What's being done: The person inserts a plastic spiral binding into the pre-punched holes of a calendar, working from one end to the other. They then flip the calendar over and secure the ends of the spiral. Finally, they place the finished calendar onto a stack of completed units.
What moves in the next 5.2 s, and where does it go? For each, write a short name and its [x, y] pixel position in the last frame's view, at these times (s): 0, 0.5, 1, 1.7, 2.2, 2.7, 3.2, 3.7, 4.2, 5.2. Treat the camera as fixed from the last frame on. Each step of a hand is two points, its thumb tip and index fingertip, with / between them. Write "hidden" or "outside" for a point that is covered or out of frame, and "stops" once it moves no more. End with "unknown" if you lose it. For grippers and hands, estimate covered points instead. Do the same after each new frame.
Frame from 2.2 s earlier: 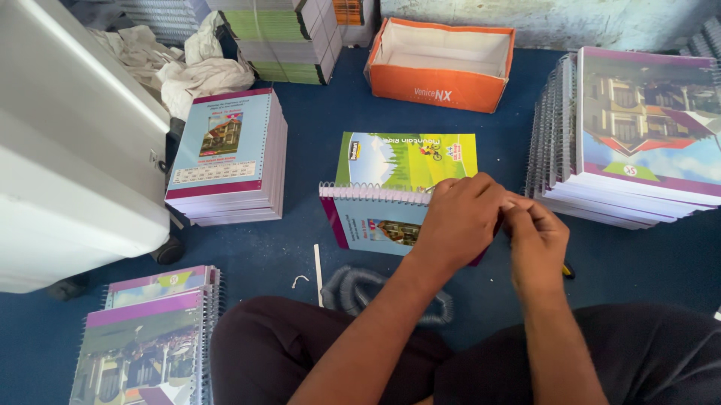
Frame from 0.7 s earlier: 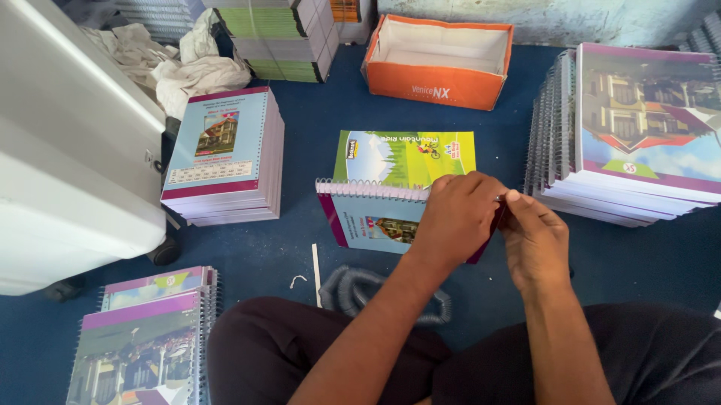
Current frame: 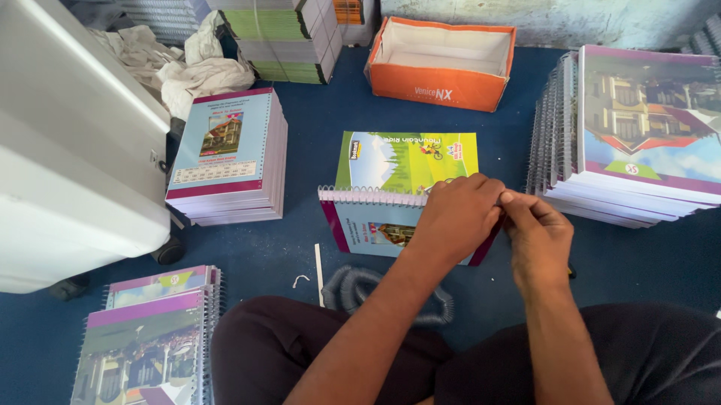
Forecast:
spiral-bound calendar with house picture and purple borders: [400, 224] [420, 219] [417, 218] [418, 220] [408, 223] [402, 219] [403, 197] [391, 178] [399, 201] [405, 225]
left hand: [499, 206]/[496, 196] [404, 211]/[409, 170] [355, 207]/[342, 191] [354, 217]/[346, 199] [347, 222]/[348, 205] [341, 226]/[309, 221] [436, 162]/[380, 178] [395, 165]/[374, 151] [403, 182]/[408, 164] [431, 227]/[440, 201]
right hand: [509, 199]/[506, 196] [475, 226]/[485, 193] [469, 217]/[483, 202] [472, 226]/[486, 200] [427, 225]/[419, 180] [427, 224]/[429, 202] [415, 207]/[432, 184] [366, 225]/[378, 186] [456, 244]/[476, 234] [468, 244]/[475, 239]

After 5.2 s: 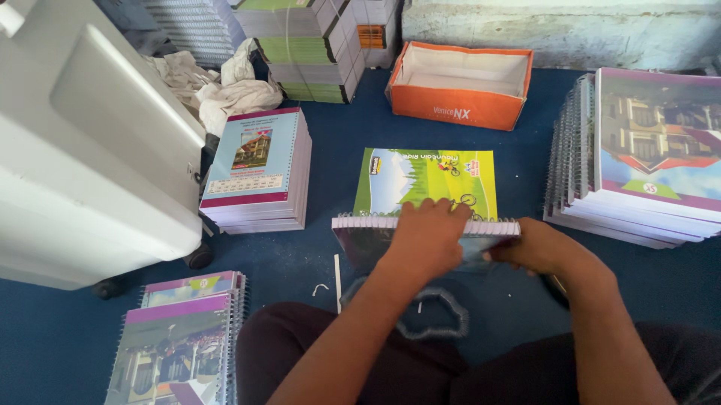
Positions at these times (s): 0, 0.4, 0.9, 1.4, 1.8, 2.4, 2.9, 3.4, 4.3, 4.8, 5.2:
left hand: [452, 242]/[461, 216] [513, 234]/[509, 206] [511, 224]/[506, 210] [514, 220]/[512, 208] [510, 215]/[508, 211] [518, 215]/[519, 207] [514, 221]/[518, 215] [511, 226]/[511, 209] [392, 220]/[395, 175] [368, 227]/[358, 207] [373, 229]/[368, 213]
right hand: [489, 260]/[497, 256] [517, 242]/[508, 211] [522, 226]/[512, 218] [521, 224]/[512, 214] [520, 219]/[512, 213] [528, 213]/[522, 214] [530, 212]/[521, 214] [526, 211]/[520, 214] [485, 233]/[489, 214] [484, 231]/[490, 208] [497, 229]/[505, 210]

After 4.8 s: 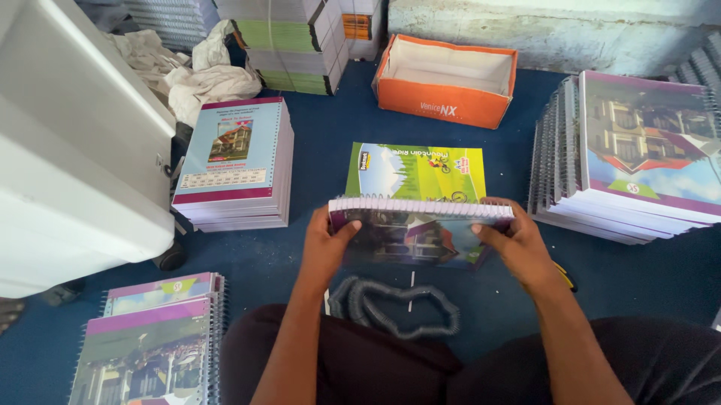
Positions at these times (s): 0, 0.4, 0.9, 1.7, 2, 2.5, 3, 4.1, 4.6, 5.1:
spiral-bound calendar with house picture and purple borders: [419, 231] [428, 227] [428, 230] [430, 232] [431, 236] [464, 218] [548, 119] [657, 116] [661, 116] [654, 123]
left hand: [359, 223]/[348, 203] [365, 225]/[360, 209] [364, 232]/[361, 213] [431, 237]/[432, 206] [434, 235]/[437, 215] [452, 209]/[440, 190] [503, 91]/[489, 91] [581, 109]/[577, 105] [585, 110]/[574, 99] [587, 109]/[567, 91]
right hand: [476, 229]/[481, 206] [487, 227]/[495, 208] [476, 237]/[484, 212] [470, 239]/[480, 219] [472, 240]/[479, 223] [538, 204]/[586, 178] [573, 191]/[568, 166] [696, 142]/[700, 137] [694, 142]/[709, 134] [685, 153]/outside

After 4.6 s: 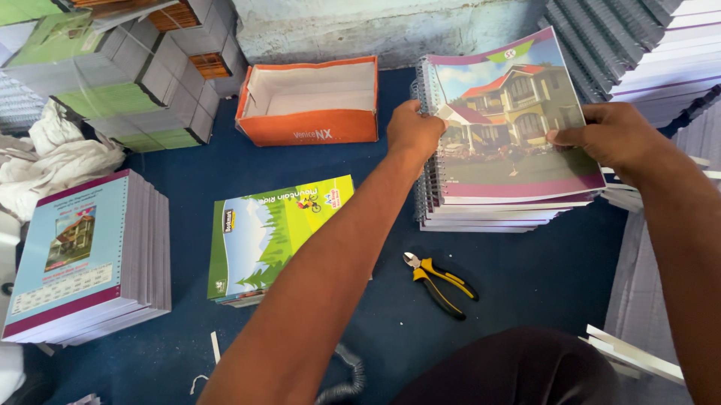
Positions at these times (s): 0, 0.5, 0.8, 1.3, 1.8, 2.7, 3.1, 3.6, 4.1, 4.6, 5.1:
spiral-bound calendar with house picture and purple borders: [513, 118] [511, 124] [510, 126] [509, 126] [507, 125] [500, 127] stops
left hand: [444, 124]/[434, 112] [445, 122]/[425, 105] [447, 120]/[423, 104] [447, 127]/[414, 107] [446, 144]/[423, 116] [373, 176]/[359, 155] [231, 260]/[220, 241] [207, 298]/[204, 271] [225, 297]/[231, 268] [228, 279]/[238, 271] [231, 279]/[238, 272]
right hand: [550, 138]/[566, 123] [549, 147]/[587, 122] [550, 149]/[582, 126] [549, 146]/[576, 153] [549, 148]/[580, 157] [547, 133]/[591, 100] [380, 191]/[385, 167] [343, 252]/[370, 252] [353, 250]/[375, 258] [354, 250]/[374, 259] [356, 251]/[374, 213]

